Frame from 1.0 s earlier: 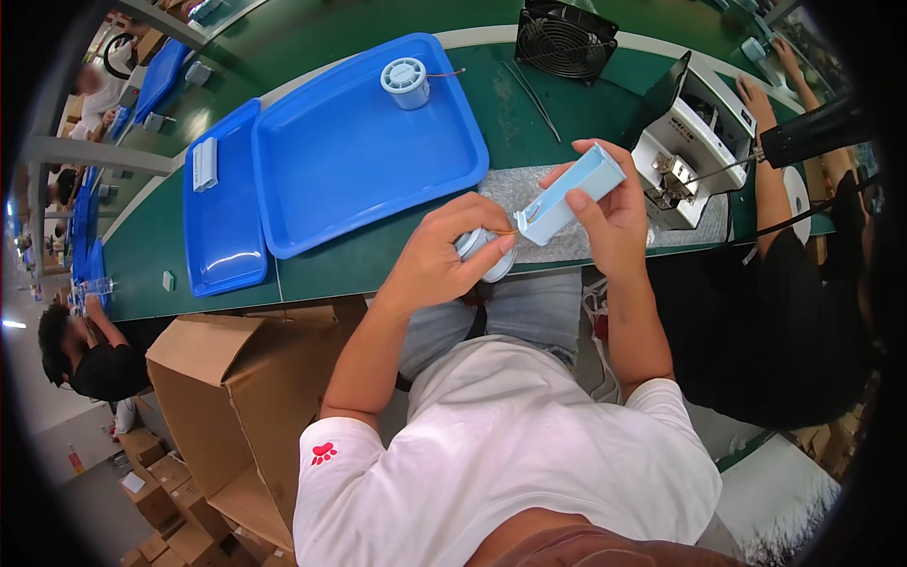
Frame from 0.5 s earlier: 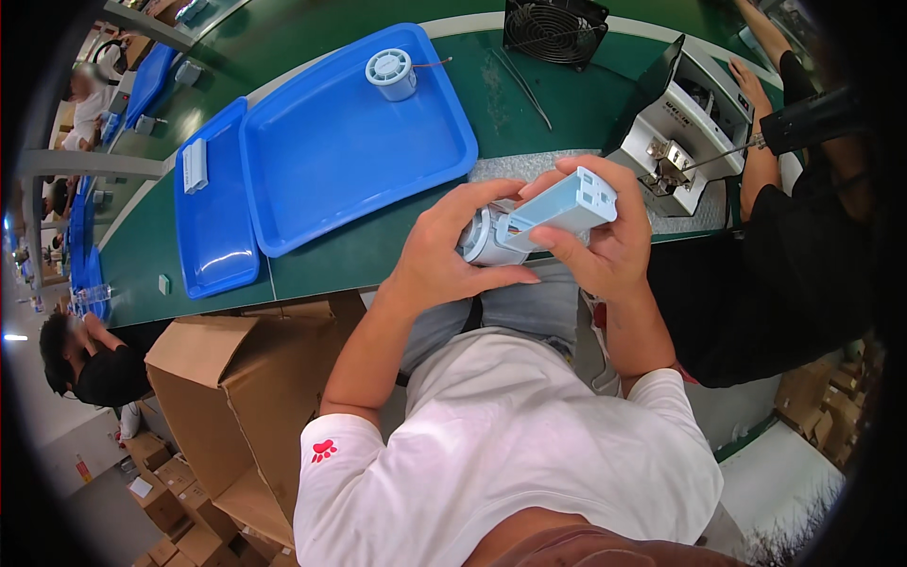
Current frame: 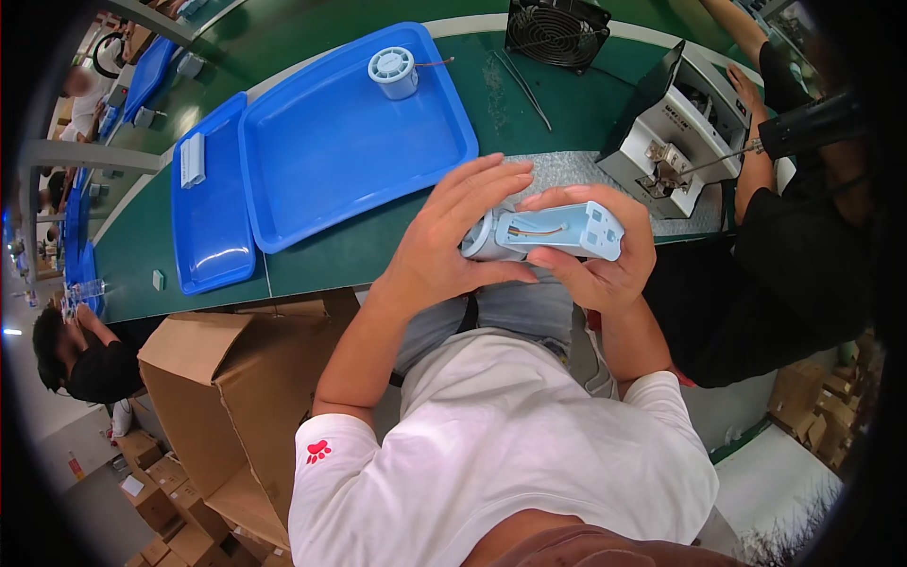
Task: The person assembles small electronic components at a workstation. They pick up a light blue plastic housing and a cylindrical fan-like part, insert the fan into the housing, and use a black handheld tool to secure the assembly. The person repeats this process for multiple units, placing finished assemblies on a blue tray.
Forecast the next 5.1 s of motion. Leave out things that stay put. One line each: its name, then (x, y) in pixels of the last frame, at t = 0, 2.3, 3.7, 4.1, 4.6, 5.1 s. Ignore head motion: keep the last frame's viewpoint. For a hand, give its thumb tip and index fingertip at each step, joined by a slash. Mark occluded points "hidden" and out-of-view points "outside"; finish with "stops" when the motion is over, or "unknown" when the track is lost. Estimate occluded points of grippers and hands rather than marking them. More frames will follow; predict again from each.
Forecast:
light blue plastic housing: (558, 231) (579, 184) (591, 191) (592, 192) (571, 177) (579, 178)
light blue cylindrical fan: (485, 235) (530, 209) (536, 211) (538, 212) (526, 206) (532, 207)
black electric screwdriver: (808, 125) hidden (737, 123) (747, 144) (793, 146) (771, 175)
left hand: (526, 272)/(527, 179) (567, 211)/(556, 184) (571, 214)/(558, 186) (570, 216)/(560, 188) (562, 205)/(550, 180) (565, 209)/(553, 181)

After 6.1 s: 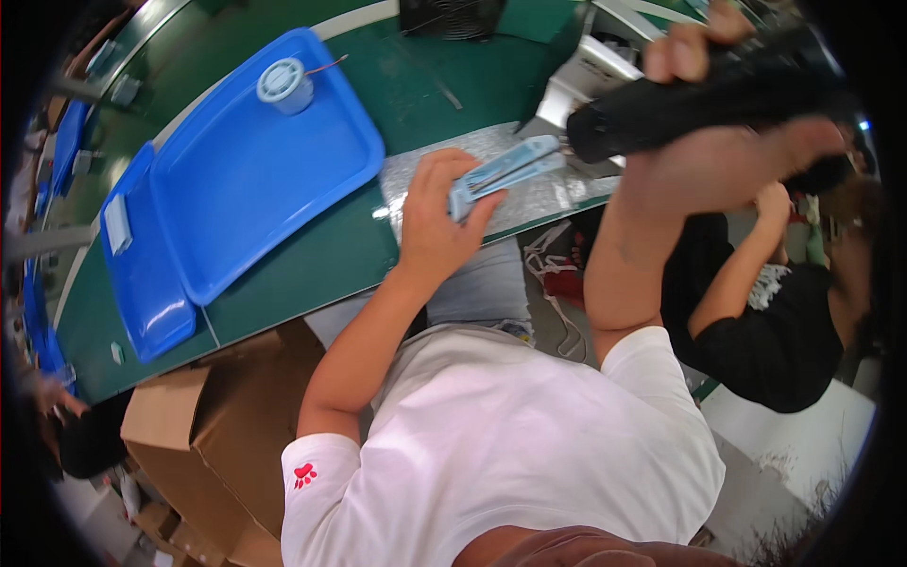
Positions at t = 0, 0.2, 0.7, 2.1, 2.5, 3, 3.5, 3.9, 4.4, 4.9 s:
black electric screwdriver: (687, 99) (738, 106) (718, 70) hidden (803, 128) (741, 87) (709, 91) (691, 96) (699, 129) (705, 127)
left hand: (494, 194)/(475, 167) (489, 191)/(460, 156) (488, 198)/(463, 168) (489, 196)/(475, 188) (482, 198)/(468, 187) (486, 198)/(471, 189) (490, 198)/(472, 192) (490, 199)/(474, 193) (492, 204)/(475, 198) (495, 207)/(479, 199)

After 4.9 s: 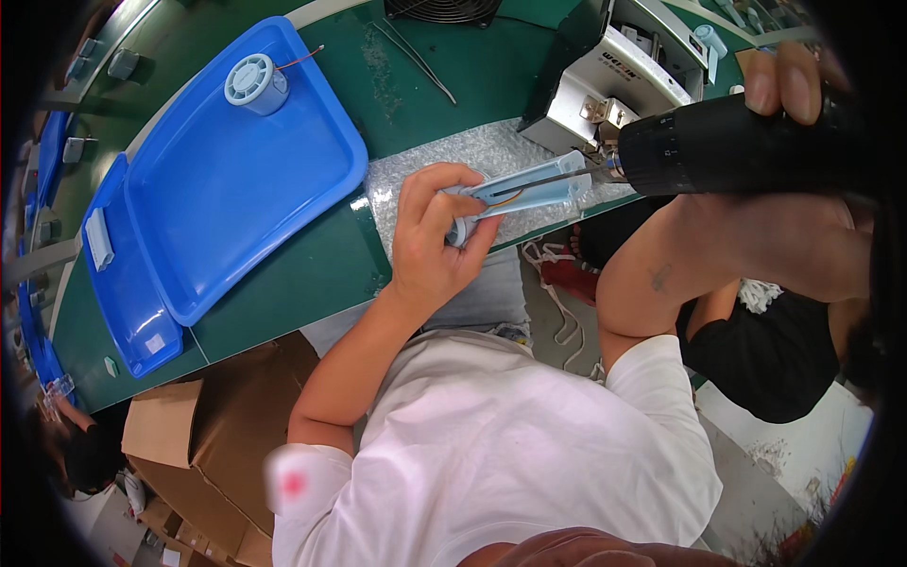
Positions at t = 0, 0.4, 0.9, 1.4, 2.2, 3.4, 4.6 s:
light blue plastic housing: (530, 186) (527, 183) (521, 180) (388, 31) outside stops
light blue cylindrical fan: (458, 228) (456, 227) (454, 227) (370, 113) outside stops
black electric screwdriver: (737, 146) (729, 141) (743, 159) hidden (732, 40) (771, 41) (771, 41)
silver and black screw feeder machine: (616, 78) (616, 78) (616, 78) (616, 78) (616, 78) (594, 80) (578, 54)
metal tweezers: (417, 61) (417, 61) (417, 61) (417, 61) (417, 61) (417, 61) (547, 230)
left hand: (495, 215)/(478, 209) (494, 215)/(476, 207) (489, 210)/(471, 204) (387, 109)/(347, 63) outside (453, 110)/(419, 71) (647, 114)/outside

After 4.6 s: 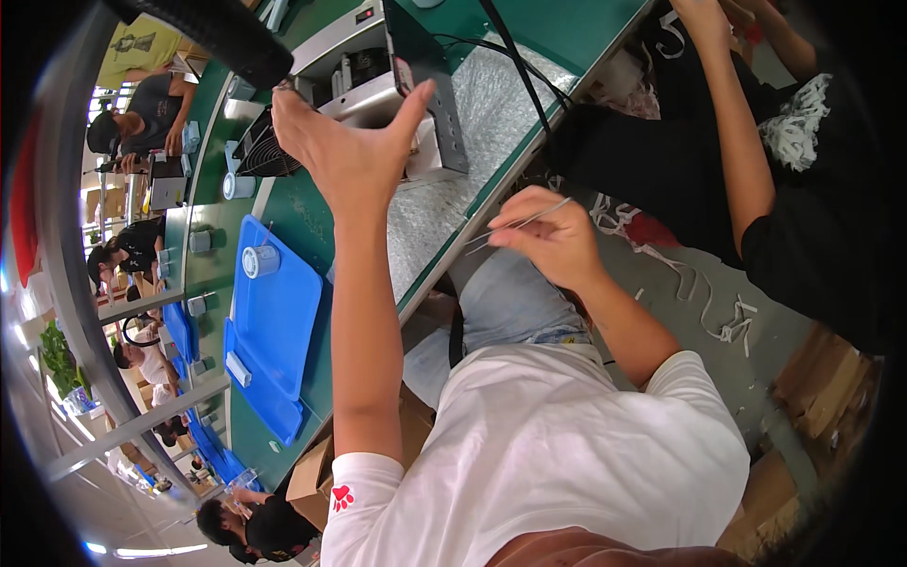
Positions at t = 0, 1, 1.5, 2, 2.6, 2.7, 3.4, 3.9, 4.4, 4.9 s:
silver and black screw feeder machine: (380, 96) (340, 120) (336, 125) (339, 125) (340, 124) (340, 124) (346, 121) (349, 117) (353, 115) (382, 122)
metal tweezers: (519, 224) (493, 190) (495, 189) (496, 175) (492, 175) (491, 172) (497, 171) (495, 167) (499, 160) (566, 150)
left hand: (427, 96)/(276, 92) (311, 104)/(253, 98) (307, 109)/(254, 102) (310, 108)/(257, 100) (305, 109)/(257, 100) (305, 110)/(256, 102) (310, 108)/(257, 99) (316, 105)/(260, 98) (321, 104)/(261, 97) (372, 109)/(286, 81)
right hand: (494, 237)/(494, 227) (464, 168)/(481, 152) (468, 169)/(476, 150) (470, 153)/(476, 142) (464, 157)/(474, 149) (464, 157)/(471, 148) (470, 162)/(468, 157) (457, 163)/(461, 150) (452, 162)/(461, 143) (518, 164)/(524, 156)

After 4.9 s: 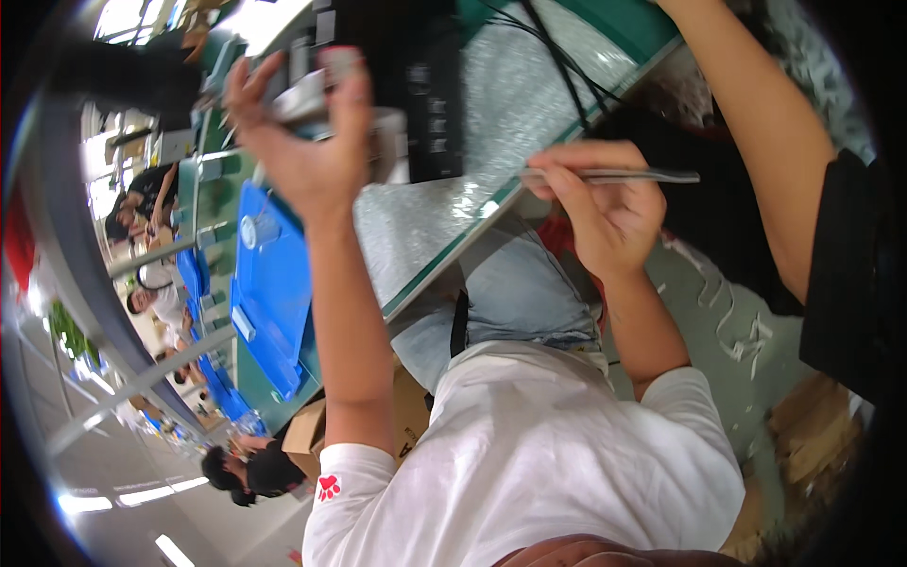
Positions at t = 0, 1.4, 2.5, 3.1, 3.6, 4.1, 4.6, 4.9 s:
silver and black screw feeder machine: (380, 94) (384, 75) stops
metal tweezers: (609, 176) (302, 214) (296, 238) stops
light blue cylindrical fan: hidden (208, 162) (253, 272) (253, 272) (256, 264) (332, 309) (354, 322) (344, 319)
light blue plastic housing: hidden (236, 332) (236, 332) (228, 300) (288, 267) (390, 295) (297, 257) (331, 270)
left hand: (363, 82)/(251, 57) (222, 148)/(199, 160) (240, 286)/(226, 287) (231, 299)/(213, 286) (268, 263)/(243, 251) (325, 295)/(325, 289) (354, 312)/(353, 300) (366, 327)/(342, 298)
right hand: (543, 174)/(553, 164) (350, 237)/(326, 231) (282, 248)/(244, 238) (260, 296)/(223, 313) (283, 277)/(273, 252) (385, 311)/(339, 282) (299, 284)/(302, 264) (332, 303)/(327, 284)

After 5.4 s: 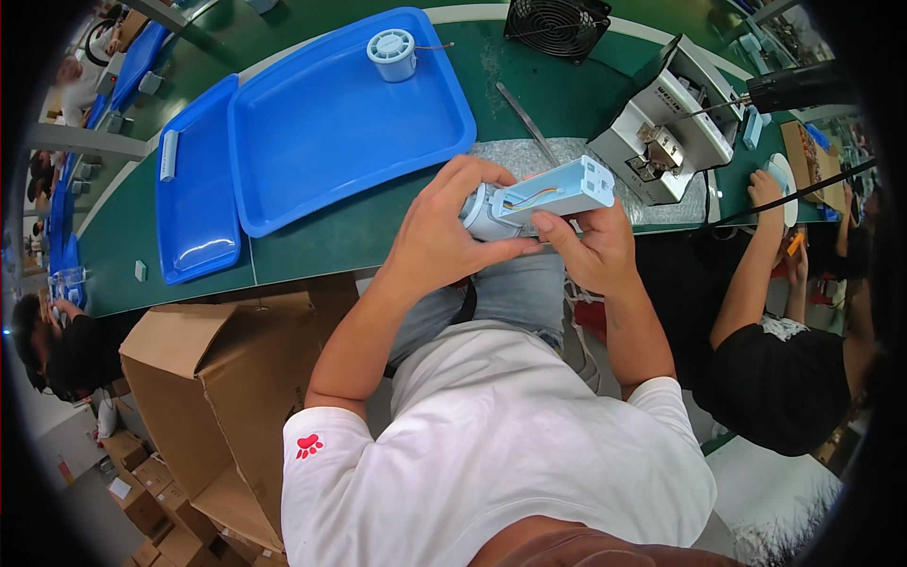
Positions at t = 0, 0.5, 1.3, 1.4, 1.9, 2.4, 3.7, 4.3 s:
black electric screwdriver: (801, 88) (801, 88) (801, 88) (801, 88) (801, 88) (778, 120) hidden (773, 153)
light blue cylindrical fan: (488, 213) (499, 215) (511, 218) (515, 216) (508, 197) (519, 194) (518, 183) (530, 189)
light blue plastic housing: (553, 193) (548, 203) (555, 215) (554, 220) (549, 177) (567, 173) (560, 151) (584, 169)
left hand: (524, 245)/(507, 185) (529, 230)/(520, 184) (548, 230)/(536, 191) (549, 232)/(540, 190) (538, 202)/(531, 169) (550, 198)/(541, 169) (555, 182)/(544, 155) (564, 192)/(553, 162)
right hand: (530, 219)/(527, 197) (522, 234)/(528, 196) (534, 243)/(538, 203) (538, 241)/(539, 199) (771, 87)/(819, 98) unknown

